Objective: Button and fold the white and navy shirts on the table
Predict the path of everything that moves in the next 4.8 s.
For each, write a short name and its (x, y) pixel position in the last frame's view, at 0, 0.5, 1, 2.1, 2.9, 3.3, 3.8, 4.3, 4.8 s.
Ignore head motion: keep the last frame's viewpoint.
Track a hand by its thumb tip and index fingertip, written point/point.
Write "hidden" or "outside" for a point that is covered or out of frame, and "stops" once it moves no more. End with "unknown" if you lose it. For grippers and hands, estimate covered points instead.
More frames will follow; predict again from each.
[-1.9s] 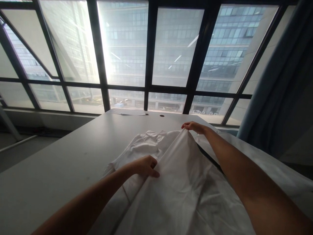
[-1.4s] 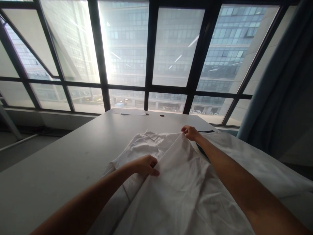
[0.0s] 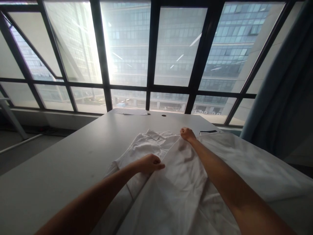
white button-up shirt: (167, 183) (163, 182) (160, 181) (160, 182) (160, 183) (165, 179) (163, 173) (161, 187) (156, 187)
left hand: (164, 166)/(158, 169) (146, 143)/(144, 137) (148, 142)/(145, 135) (140, 153)/(137, 144) (160, 157)/(160, 150) (167, 186)/(166, 167) (162, 181)/(161, 165) (152, 181)/(151, 166) (102, 176)/(89, 182)
right hand: (182, 131)/(180, 132) (176, 143)/(178, 138) (173, 142)/(177, 136) (177, 154)/(184, 147) (158, 161)/(158, 150) (163, 164)/(166, 153) (164, 164)/(166, 155) (167, 198)/(166, 176) (178, 198)/(174, 181)

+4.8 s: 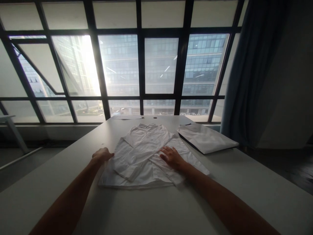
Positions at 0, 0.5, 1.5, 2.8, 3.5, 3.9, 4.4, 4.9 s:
white button-up shirt: (148, 155) (150, 155) (155, 155) (155, 156) (162, 158) stops
left hand: (115, 153)/(107, 157) (126, 152)/(126, 152) (145, 162)/(146, 154) (146, 163)/(146, 154) (149, 141)/(148, 137) (145, 131)/(144, 130) (145, 132)/(144, 130) (150, 155)/(150, 147)
right hand: (160, 155)/(159, 151) (160, 156)/(160, 153) (160, 158)/(160, 153) (160, 159)/(160, 154) (139, 179)/(136, 161) (141, 176)/(136, 162) (141, 174)/(137, 158) (176, 146)/(179, 144)

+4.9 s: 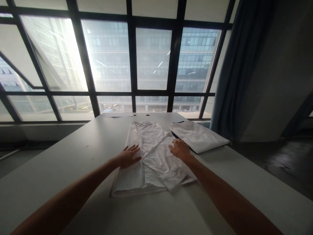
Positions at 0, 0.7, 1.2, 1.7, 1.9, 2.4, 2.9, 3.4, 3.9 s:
white button-up shirt: (154, 157) (151, 157) (143, 155) (146, 156) (146, 154) (145, 153) (146, 155) (147, 158) (149, 166)
left hand: (141, 158)/(141, 148) (146, 168)/(144, 157) (143, 164)/(144, 156) (157, 184)/(158, 177) (153, 169)/(154, 171) (156, 172)/(156, 173) (158, 179)/(156, 182) (152, 185)/(156, 168) (154, 189)/(158, 171)
right hand: (169, 146)/(172, 144) (171, 152)/(170, 150) (148, 170)/(145, 162) (172, 188)/(158, 169) (168, 178)/(159, 165) (170, 161)/(166, 160) (182, 181)/(176, 184) (154, 169)/(153, 157) (154, 154)/(152, 150)

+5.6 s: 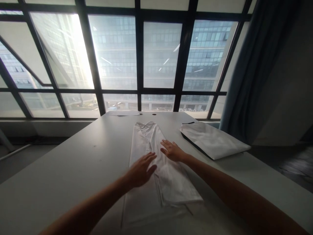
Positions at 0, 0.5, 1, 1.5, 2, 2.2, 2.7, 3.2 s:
white button-up shirt: (154, 164) (154, 167) (157, 173) (167, 167) (152, 150) (152, 150) (154, 153) (155, 158)
left hand: (156, 166)/(157, 156) (133, 169)/(138, 163) (134, 186)/(138, 178) (130, 159)/(134, 157) (134, 142)/(132, 146) (138, 149)/(133, 145) (137, 157)/(132, 151) (148, 162)/(145, 152)
right hand: (161, 148)/(160, 142) (175, 161)/(168, 157) (181, 175)/(173, 169) (190, 158)/(182, 161) (169, 141)/(170, 148) (169, 150)/(171, 148) (174, 157)/(175, 155) (163, 160)/(163, 147)

